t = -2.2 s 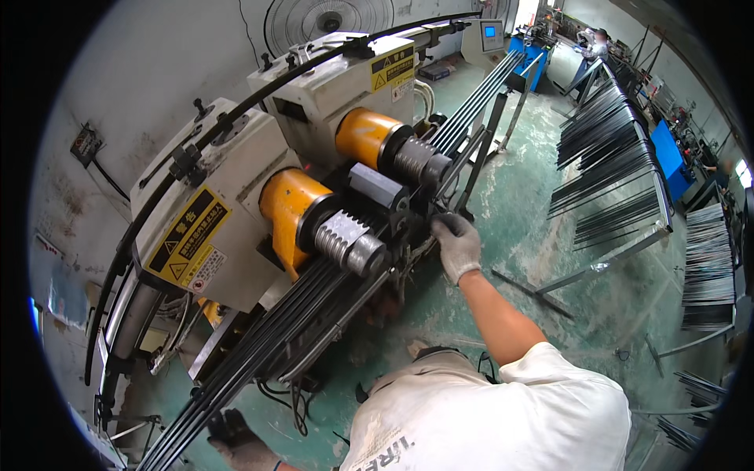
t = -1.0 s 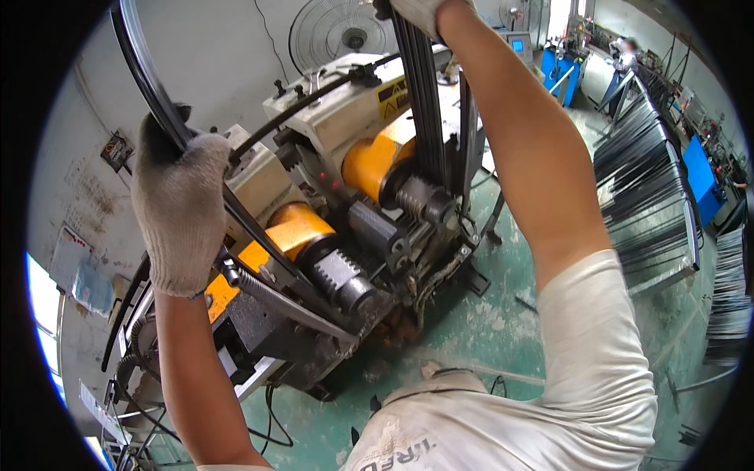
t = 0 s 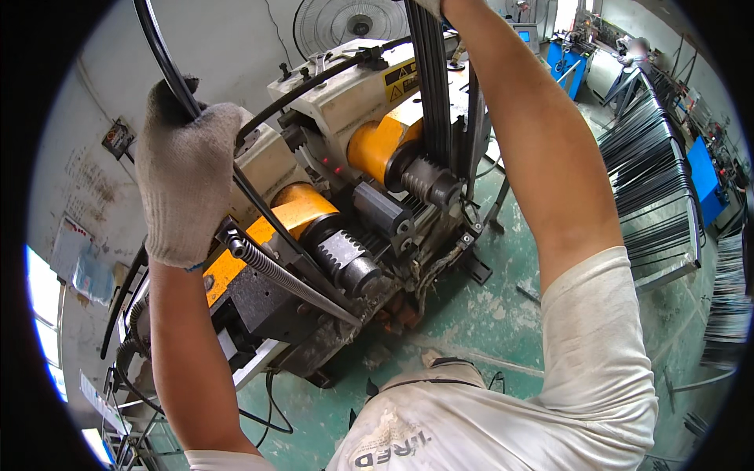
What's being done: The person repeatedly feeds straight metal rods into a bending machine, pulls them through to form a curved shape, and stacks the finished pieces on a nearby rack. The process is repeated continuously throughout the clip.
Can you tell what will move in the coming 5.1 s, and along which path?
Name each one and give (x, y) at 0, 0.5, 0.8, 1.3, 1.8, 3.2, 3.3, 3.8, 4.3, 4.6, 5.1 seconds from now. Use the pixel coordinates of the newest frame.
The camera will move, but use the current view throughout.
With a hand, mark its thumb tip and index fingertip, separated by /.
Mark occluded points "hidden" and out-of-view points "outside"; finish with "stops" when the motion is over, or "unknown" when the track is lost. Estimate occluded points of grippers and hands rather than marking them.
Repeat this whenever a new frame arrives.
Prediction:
bundle of black metal rods: (403, 245) (401, 247) (397, 245) (400, 236) (400, 239) outside outside hidden hidden hidden hidden
left hand: (224, 109)/(210, 109) (178, 101)/(173, 95) (199, 146)/(189, 130) (189, 168)/(177, 151) (192, 187)/(203, 162) unknown
right hand: outside outside outside (470, 187)/(475, 188) (413, 243)/(406, 224) (336, 456)/(323, 442) outside unknown

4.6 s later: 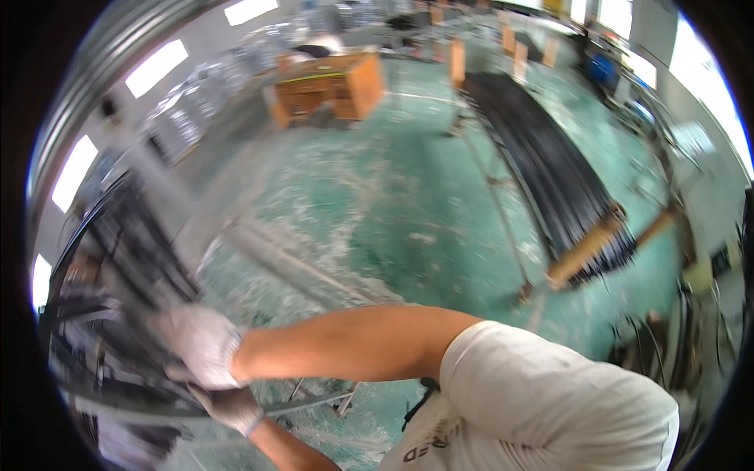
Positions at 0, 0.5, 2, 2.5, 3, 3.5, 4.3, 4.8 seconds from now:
bundle of black metal rods: hidden hidden (554, 191) (573, 189) (596, 246) (619, 304) (681, 347) (689, 378)
left hand: (195, 379)/(199, 353) (486, 237)/(482, 238) (618, 208)/(616, 202) (622, 205)/(623, 198) (603, 263)/(600, 269) (631, 249)/(630, 254) unknown
right hand: (183, 364)/(171, 328) (555, 293)/(560, 287) (576, 250)/(572, 257) (593, 244)/(592, 256) (640, 407)/(644, 410) (607, 410)/(606, 412) (615, 396)/(614, 397) (638, 449)/(637, 451)

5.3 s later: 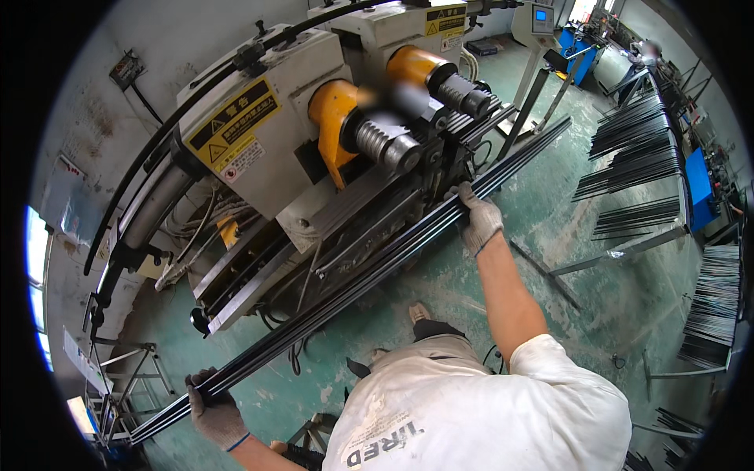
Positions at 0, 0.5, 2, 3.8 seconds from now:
bundle of black metal rods: (383, 257) (409, 175) (403, 181) (430, 195)
left hand: (187, 389)/(191, 375) (203, 339)/(210, 334) (226, 309)/(228, 299) (226, 392)/(234, 378)
right hand: (463, 183)/(461, 186) (453, 127)/(441, 124) (468, 199)/(468, 201) (424, 266)/(428, 269)

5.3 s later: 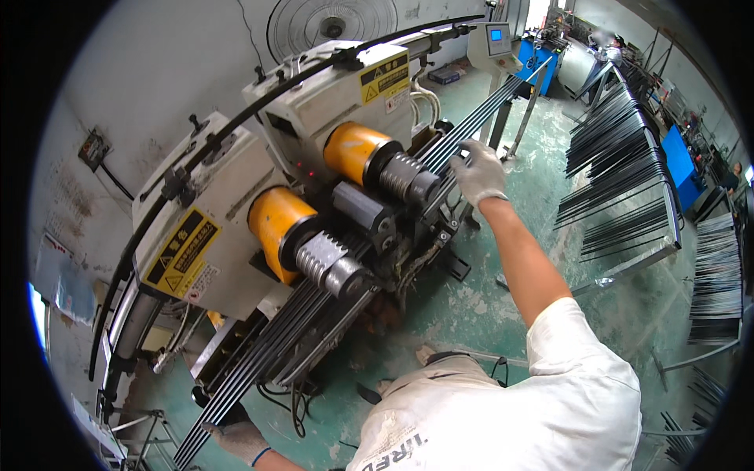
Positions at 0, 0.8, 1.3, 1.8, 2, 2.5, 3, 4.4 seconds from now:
bundle of black metal rods: (371, 235) (374, 248) (383, 243) (384, 244) (385, 244) (384, 244) (373, 236) (374, 237)
left hand: (202, 422)/(209, 405) (64, 286)/(69, 285) (143, 106)/(138, 110) (169, 107)/(160, 83) (170, 109)/(162, 88) (174, 108)/(160, 94) (146, 93)/(135, 91) (156, 170)/(164, 152)
right hand: (449, 160)/(457, 146) (434, 49)/(459, 18) outside outside outside outside outside (379, 213)/(372, 210)

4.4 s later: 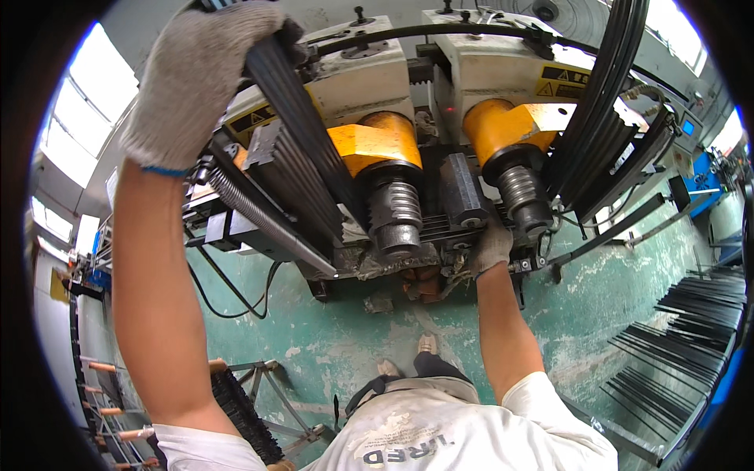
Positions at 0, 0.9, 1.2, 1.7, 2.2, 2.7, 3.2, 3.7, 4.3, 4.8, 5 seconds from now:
bundle of black metal rods: (462, 226) (343, 455) outside outside hidden hidden hidden hidden hidden hidden hidden
left hand: (262, 36)/(286, 22) outside outside unknown
right hand: (488, 206)/(483, 198) (379, 353)/(385, 338) (280, 417)/(283, 407) outside unknown

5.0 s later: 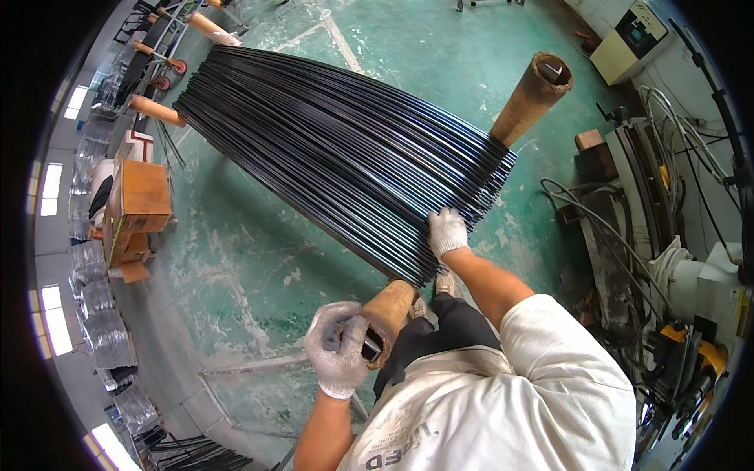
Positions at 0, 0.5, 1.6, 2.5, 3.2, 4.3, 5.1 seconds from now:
bundle of black metal rods: (342, 159) (337, 169) (426, 253) (617, 398) (682, 369) (676, 382) (660, 374)
left hand: (360, 320)/(355, 311) (362, 317)/(357, 311) (450, 378)/(452, 379) (643, 314)/(645, 307) (712, 229)/(714, 229) (693, 221)/(693, 225) (693, 244)/(694, 248)
right hand: (438, 226)/(438, 221) (429, 241)/(433, 235) (557, 418)/(565, 411) (605, 446)/(614, 447) (658, 423)/(657, 418) (672, 402)/(674, 399) (647, 413)/(644, 409)

